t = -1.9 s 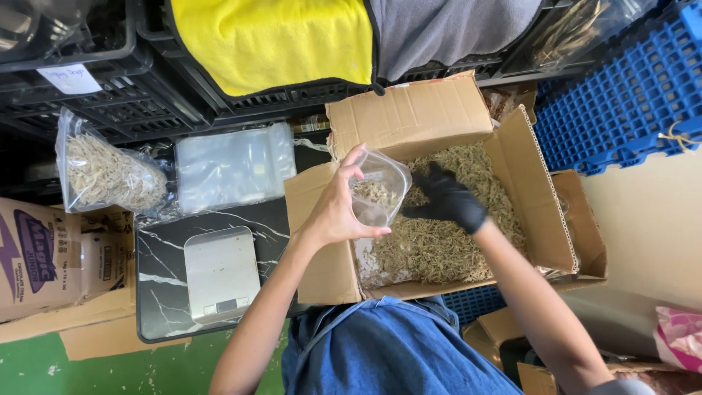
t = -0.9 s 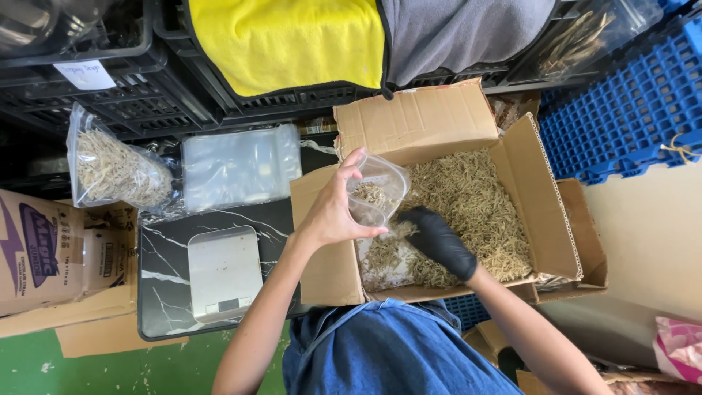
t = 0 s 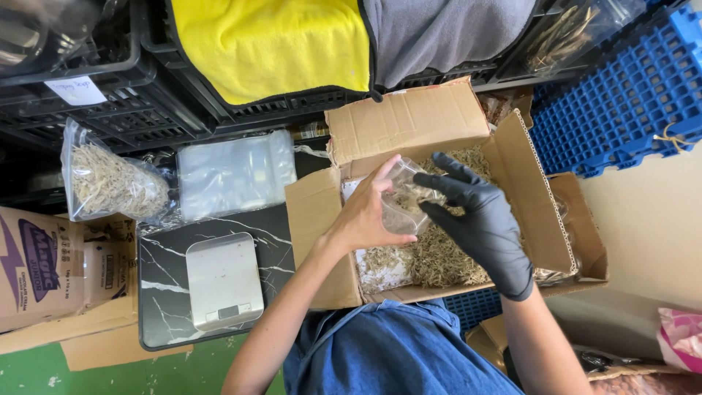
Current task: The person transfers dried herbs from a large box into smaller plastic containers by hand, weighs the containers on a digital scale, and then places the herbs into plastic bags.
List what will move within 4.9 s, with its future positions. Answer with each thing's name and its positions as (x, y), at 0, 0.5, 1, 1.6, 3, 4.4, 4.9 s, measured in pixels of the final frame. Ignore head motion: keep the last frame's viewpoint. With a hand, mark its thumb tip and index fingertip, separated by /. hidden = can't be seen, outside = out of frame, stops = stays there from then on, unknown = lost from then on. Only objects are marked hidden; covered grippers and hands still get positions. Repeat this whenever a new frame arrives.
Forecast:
clear plastic pouch of dried herbs: (406, 200) (382, 193) (378, 193) (369, 195) (402, 212) (385, 203) (387, 205)
left hand: (418, 242)/(393, 193) (390, 234)/(360, 188) (387, 230)/(357, 185) (379, 235)/(349, 187) (416, 250)/(399, 195) (395, 251)/(373, 196) (394, 249)/(376, 196)
right hand: (423, 207)/(416, 176) (403, 194)/(407, 169) (385, 259)/(388, 233) (386, 261)/(382, 237) (412, 209)/(399, 161) (407, 174)/(396, 160) (394, 177)/(383, 162)

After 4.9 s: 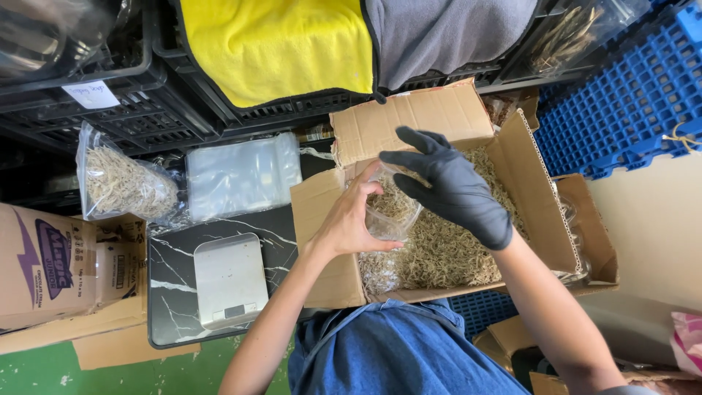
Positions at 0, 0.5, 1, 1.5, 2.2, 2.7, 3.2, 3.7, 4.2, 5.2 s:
clear plastic pouch of dried herbs: (392, 204) (383, 196) (376, 194) (385, 195) (380, 197) (409, 205) (418, 201) (409, 207) (413, 216) (385, 192)
left hand: (399, 248)/(381, 195) (393, 242)/(370, 187) (386, 239)/(361, 186) (392, 239)/(370, 185) (389, 241)/(365, 186) (421, 243)/(402, 188) (424, 242)/(404, 193) (422, 241)/(398, 190) (421, 246)/(397, 196) (388, 231)/(362, 185)
right hand: (398, 175)/(388, 161) (426, 175)/(416, 148) (434, 197)/(450, 158) (443, 185)/(448, 177) (424, 186)/(433, 163) (425, 207)/(430, 189) (445, 185)/(435, 162) (422, 211)/(405, 178) (392, 211)/(385, 200) (400, 216)/(396, 194)

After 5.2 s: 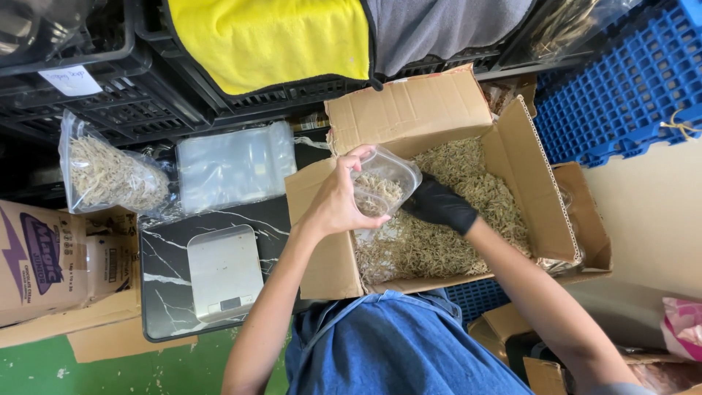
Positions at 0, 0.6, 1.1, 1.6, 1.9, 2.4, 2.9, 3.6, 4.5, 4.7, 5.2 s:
clear plastic pouch of dried herbs: (383, 182) (378, 180) (375, 181) (373, 182) (370, 180) (402, 190) (403, 183) (391, 188) (374, 183) stops
left hand: (386, 222)/(359, 175) (380, 215)/(354, 173) (378, 215)/(350, 174) (383, 231)/(357, 177) (386, 221)/(362, 190) (417, 215)/(408, 207) (402, 204)/(400, 203) (399, 217)/(395, 216) (365, 208)/(363, 210) (362, 208)/(360, 210) (367, 206)/(366, 206)
right hand: (398, 206)/(393, 184) (379, 261)/(381, 241) (371, 273)/(372, 229) (368, 267)/(361, 253) (417, 233)/(409, 212) (414, 196)/(401, 174) (432, 174)/(426, 140) (383, 217)/(384, 207) (421, 185)/(437, 146) (431, 180)/(437, 142) (445, 165)/(441, 145)

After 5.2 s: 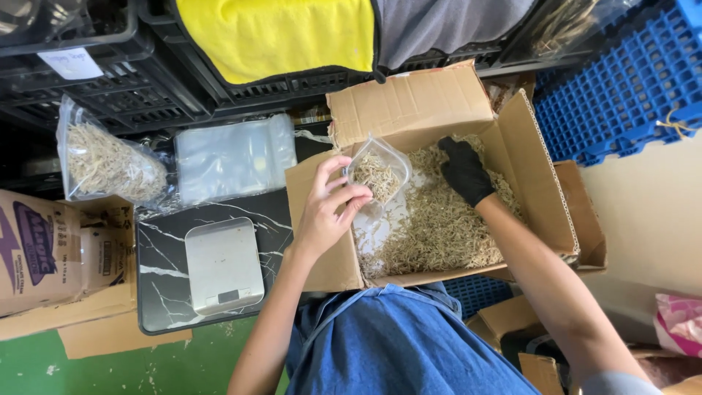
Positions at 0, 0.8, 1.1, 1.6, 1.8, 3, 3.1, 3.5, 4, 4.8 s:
clear plastic pouch of dried herbs: (377, 176) (397, 186) (403, 181) (399, 183) (405, 183) (394, 180) (394, 179) (394, 180) (374, 186) (393, 138)
left hand: (370, 198)/(369, 198) (392, 194)/(393, 196) (396, 192)/(397, 193) (398, 194)/(397, 195) (393, 196)/(395, 196) (380, 189)/(378, 191) (381, 189)/(379, 190) (383, 191)/(380, 192) (371, 189)/(369, 190) (354, 207)/(338, 179)
right hand: (444, 163)/(441, 144) (422, 175)/(405, 147) (431, 166)/(418, 145) (413, 184)/(400, 192) (417, 151)/(401, 134) (414, 201)/(399, 172) (409, 208)/(399, 187) (405, 180)/(400, 166) (378, 192)/(382, 189) (413, 112)/(437, 118)

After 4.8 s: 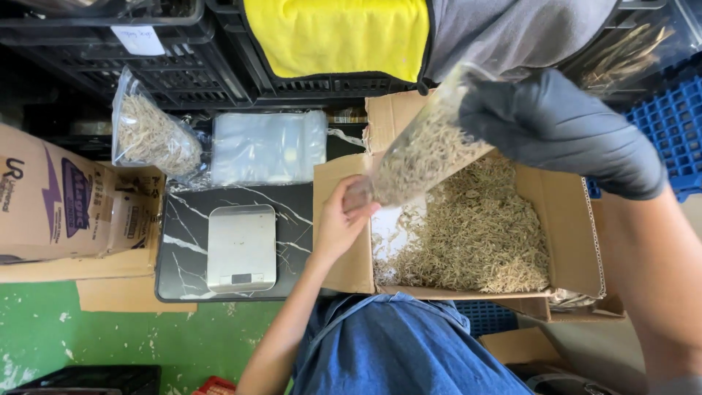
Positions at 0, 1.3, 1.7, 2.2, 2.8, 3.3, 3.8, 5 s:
clear plastic pouch of dried herbs: (428, 145) (220, 221) (224, 229) (218, 238) (207, 244) stops
left hand: (380, 207)/(366, 177) (257, 250)/(231, 235) (242, 267)/(209, 248) (230, 280)/(171, 247) (211, 282)/(135, 262) (349, 244)/(347, 230) (377, 216)/(383, 208) (368, 223)/(373, 221)
right hand: (460, 122)/(483, 132) (165, 262)/(184, 247) (196, 266)/(207, 250) (169, 271)/(179, 265) (168, 254)/(165, 247) (413, 173)/(415, 160) (417, 209)/(414, 200) (394, 267)/(383, 251)

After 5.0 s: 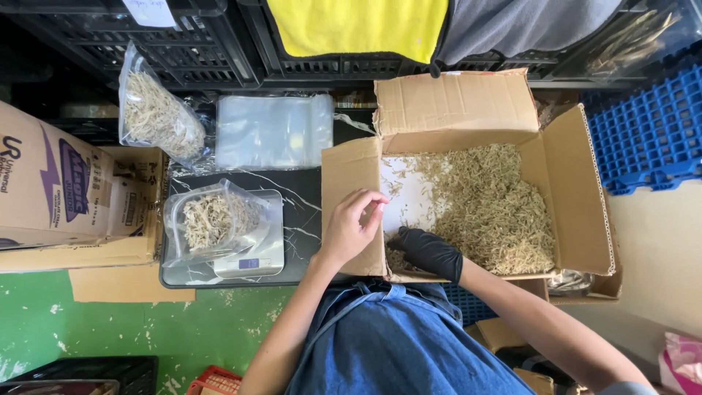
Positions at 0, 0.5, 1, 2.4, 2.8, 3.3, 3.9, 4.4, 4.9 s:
small handful of dried herbs: (395, 244) (437, 192) (451, 183) (452, 181) (420, 170) (192, 229) hidden hidden hidden
left hand: (382, 206)/(387, 204) (370, 199)/(374, 195) (358, 200)/(361, 192) (355, 203)/(359, 196) (334, 201)/(347, 195) (263, 228)/(287, 205) (266, 225)/(286, 205) (282, 217)/(302, 201) (414, 233)/(421, 226)
right hand: (400, 253)/(388, 237) (430, 205)/(421, 186) (440, 192)/(436, 176) (437, 188)/(442, 171) (406, 187)/(401, 155) (216, 218)/(166, 225) (160, 239)/(132, 256) (180, 197)/(165, 215) (345, 165)/(333, 157)

